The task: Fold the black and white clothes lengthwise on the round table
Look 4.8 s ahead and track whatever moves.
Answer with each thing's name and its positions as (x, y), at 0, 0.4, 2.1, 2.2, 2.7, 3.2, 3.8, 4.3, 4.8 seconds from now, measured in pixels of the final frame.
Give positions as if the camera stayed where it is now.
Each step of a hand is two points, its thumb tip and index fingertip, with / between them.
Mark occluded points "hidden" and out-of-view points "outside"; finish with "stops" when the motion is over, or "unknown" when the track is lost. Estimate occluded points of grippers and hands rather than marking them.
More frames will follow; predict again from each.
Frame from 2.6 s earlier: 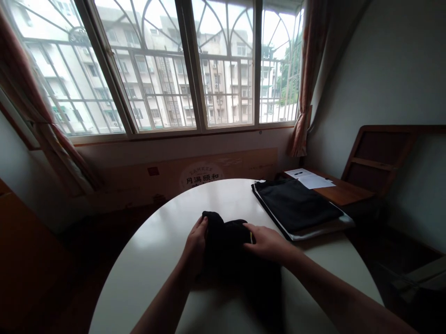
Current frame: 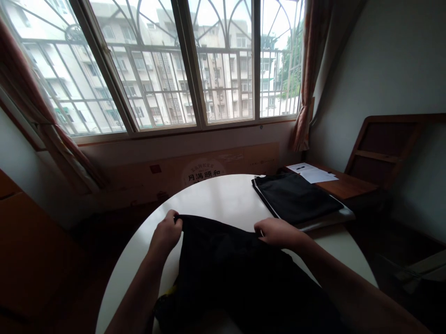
black T-shirt with yellow and white print: (226, 274) (229, 260) (189, 236) (187, 240) (185, 226) (179, 236) (167, 254) (151, 263) (169, 242)
left hand: (180, 221)/(180, 220) (213, 217)/(210, 213) (141, 236)/(161, 228) (154, 220)/(171, 215) (219, 214)/(215, 205) unknown
right hand: (261, 237)/(260, 237) (242, 218)/(247, 217) (249, 257)/(236, 249) (250, 256)/(237, 250) (244, 253)/(233, 247) (244, 254)/(233, 249) stops

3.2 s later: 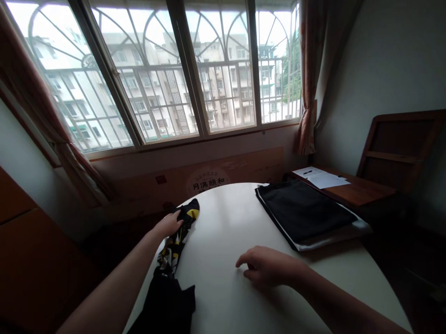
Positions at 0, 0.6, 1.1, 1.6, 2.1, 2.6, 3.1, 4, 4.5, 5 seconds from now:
black T-shirt with yellow and white print: (179, 255) (164, 278) (147, 289) (170, 259) (178, 245) (163, 264) (152, 254) (138, 269) stops
black shirt with pale neck label: (307, 212) (307, 212) (307, 212) (307, 212) (307, 212) (307, 212) (307, 212) (302, 204) (260, 279) (249, 290)
right hand: (247, 277)/(236, 270) (248, 278)/(237, 275) (248, 278)/(237, 275) (247, 276)/(236, 273) (244, 271)/(236, 270) (246, 274)/(237, 271) (248, 276)/(238, 272) (286, 211)/(284, 212) (291, 223)/(280, 229) (266, 206)/(266, 190)

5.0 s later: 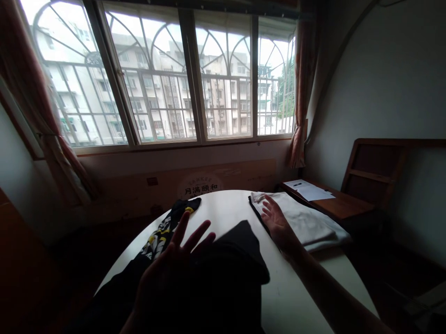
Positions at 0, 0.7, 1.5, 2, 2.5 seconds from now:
black shirt with pale neck label: (243, 291) (228, 305) (224, 294) (224, 293) (218, 254)
right hand: (262, 211)/(262, 197) (254, 251)/(251, 256) (243, 246)/(254, 249) (246, 269)/(247, 267) (294, 199)/(299, 201)

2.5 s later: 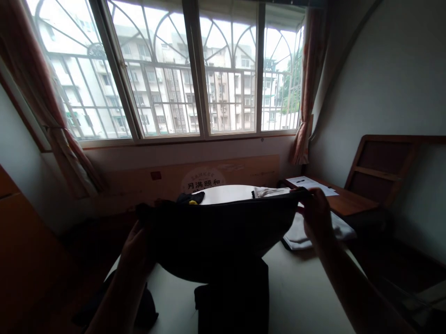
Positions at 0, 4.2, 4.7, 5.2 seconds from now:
black shirt with pale neck label: (223, 243) (155, 240) stops
off-white shirt: (296, 227) (296, 227) (296, 227) (307, 211)

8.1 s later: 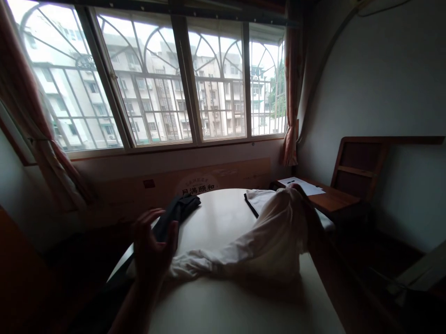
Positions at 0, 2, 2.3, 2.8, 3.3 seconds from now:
off-white shirt: hidden (145, 243) (131, 264) stops
white shirt: (263, 200) (263, 200) (263, 200) (282, 214) (252, 282)
left hand: (176, 228)/(165, 213) (123, 286)/(127, 275) (141, 264)/(140, 251) (238, 261)/(239, 264) (234, 260)/(226, 241)

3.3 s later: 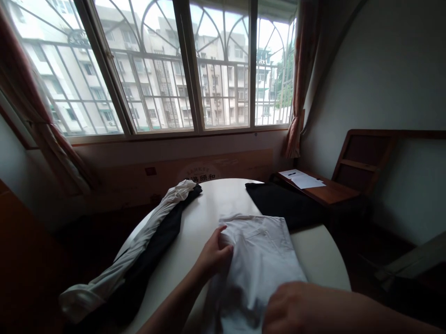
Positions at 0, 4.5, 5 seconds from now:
white shirt: (254, 264) (203, 230) (135, 201)
left hand: (234, 245)/(226, 228) (161, 258)/(184, 235) unknown
right hand: outside/(256, 330) (268, 188)/(264, 182) (191, 164)/(190, 155)

